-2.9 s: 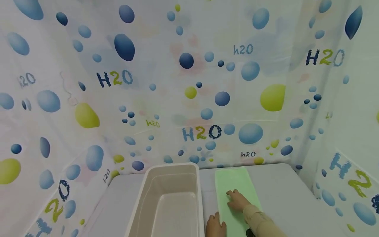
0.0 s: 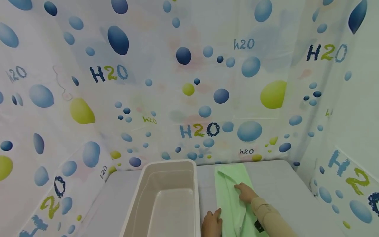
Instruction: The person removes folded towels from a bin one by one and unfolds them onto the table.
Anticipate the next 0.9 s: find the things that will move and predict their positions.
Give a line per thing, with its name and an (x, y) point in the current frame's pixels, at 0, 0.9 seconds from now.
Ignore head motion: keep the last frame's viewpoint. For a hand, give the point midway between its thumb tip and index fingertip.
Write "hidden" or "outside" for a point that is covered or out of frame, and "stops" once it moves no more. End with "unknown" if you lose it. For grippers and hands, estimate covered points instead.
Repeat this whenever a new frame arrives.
right hand: (234, 191) (249, 189)

